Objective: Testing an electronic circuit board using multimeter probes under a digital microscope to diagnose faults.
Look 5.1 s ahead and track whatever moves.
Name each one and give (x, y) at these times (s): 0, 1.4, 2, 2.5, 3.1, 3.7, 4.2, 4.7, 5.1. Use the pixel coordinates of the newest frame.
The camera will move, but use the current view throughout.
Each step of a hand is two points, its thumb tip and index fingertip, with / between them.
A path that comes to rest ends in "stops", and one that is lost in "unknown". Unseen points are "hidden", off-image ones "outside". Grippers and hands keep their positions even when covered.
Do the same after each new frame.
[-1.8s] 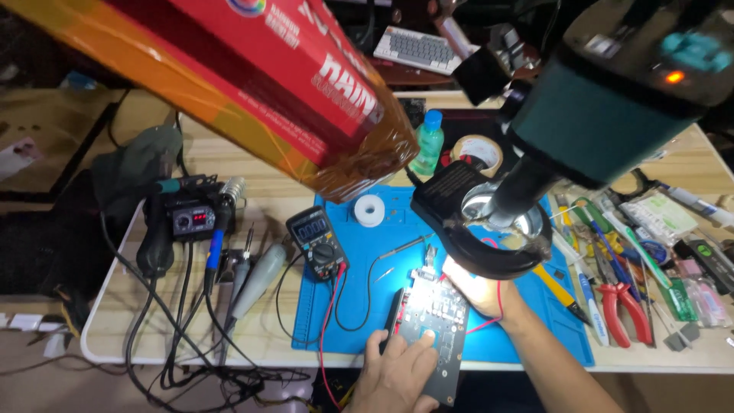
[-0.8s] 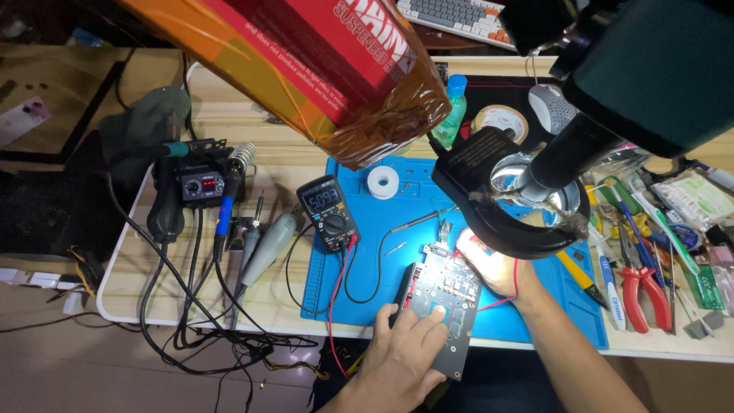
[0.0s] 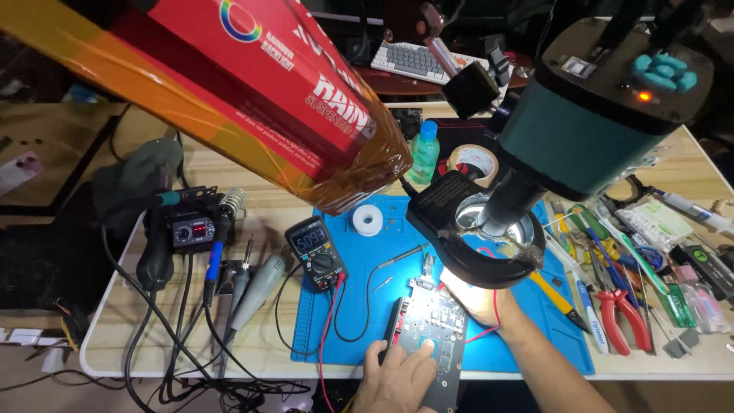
left hand: (447, 406)/(431, 375) outside/(432, 373) outside/(433, 373) outside/(430, 373) (441, 407)/(431, 372) (437, 412)/(432, 370) (442, 402)/(432, 371) (431, 412)/(432, 369) outside/(431, 372)
right hand: (455, 258)/(455, 258) (443, 272)/(444, 273) (443, 277)/(442, 282) (451, 268)/(449, 264) (459, 276)/(457, 274) (469, 303)/(467, 303) (472, 313)/(471, 316) (445, 266)/(446, 275) (444, 267)/(446, 278)

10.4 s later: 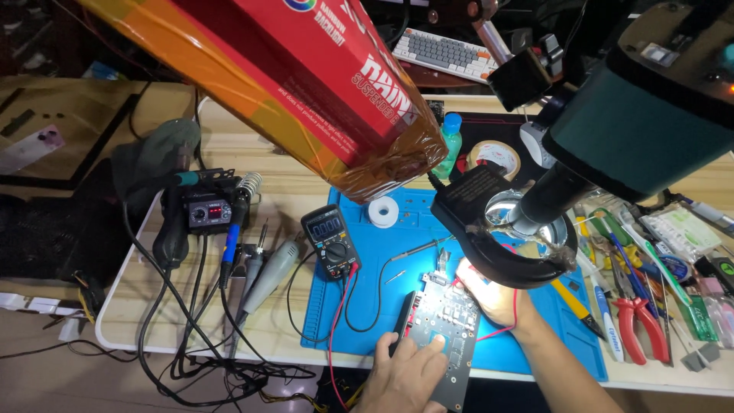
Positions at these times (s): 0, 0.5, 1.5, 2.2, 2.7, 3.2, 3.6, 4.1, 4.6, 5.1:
left hand: (442, 405)/(442, 368) (438, 412)/(440, 368) (445, 368)/(437, 370) (449, 361)/(442, 368) (446, 365)/(442, 367) (452, 369)/(442, 370) (464, 392)/(442, 372) outside/(441, 371) outside/(439, 368) (461, 402)/(440, 370)

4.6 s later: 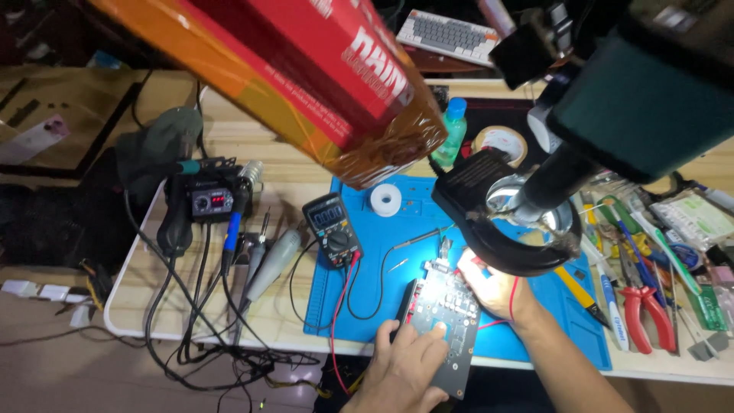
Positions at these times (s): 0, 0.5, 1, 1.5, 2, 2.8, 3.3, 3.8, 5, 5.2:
left hand: (438, 401)/(440, 355) (461, 389)/(441, 358) (455, 389)/(442, 357) (441, 402)/(441, 361) (454, 390)/(441, 354) (446, 389)/(441, 357) (440, 397)/(442, 353) stops

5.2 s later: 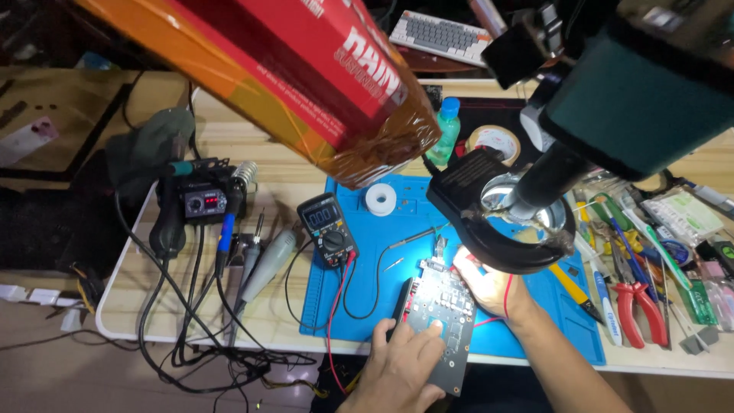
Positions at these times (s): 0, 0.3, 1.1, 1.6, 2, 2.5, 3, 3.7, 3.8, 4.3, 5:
left hand: (435, 398)/(437, 355) (438, 396)/(437, 358) (435, 394)/(437, 351) (434, 397)/(436, 353) (434, 398)/(437, 354) (433, 397)/(437, 353) (434, 394)/(437, 350) (434, 396)/(437, 350) (435, 397)/(436, 351) (435, 398)/(438, 354) (455, 377)/(438, 352)
right hand: (456, 257)/(457, 267) (456, 256)/(456, 267) (457, 258)/(457, 252) (457, 257)/(459, 259) (457, 256)/(459, 265) (455, 258)/(460, 268) (455, 259)/(455, 254) (455, 257)/(457, 261) (456, 257)/(456, 257) (454, 256)/(458, 268) (469, 247)/(467, 238)

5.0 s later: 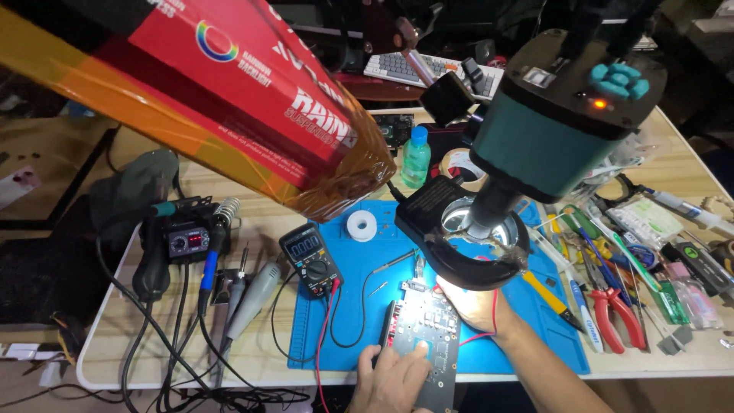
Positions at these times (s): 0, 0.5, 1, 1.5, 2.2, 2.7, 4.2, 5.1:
left hand: (441, 402)/(427, 378) (443, 402)/(427, 375) (432, 409)/(427, 373) (428, 412)/(426, 373) outside/(429, 371) stops
right hand: (449, 269)/(447, 261) (467, 300)/(464, 292) (470, 317)/(467, 308) (441, 277)/(440, 270) (437, 280)/(437, 279) (438, 278)/(439, 280) (441, 279)/(440, 273) (438, 277)/(442, 285)

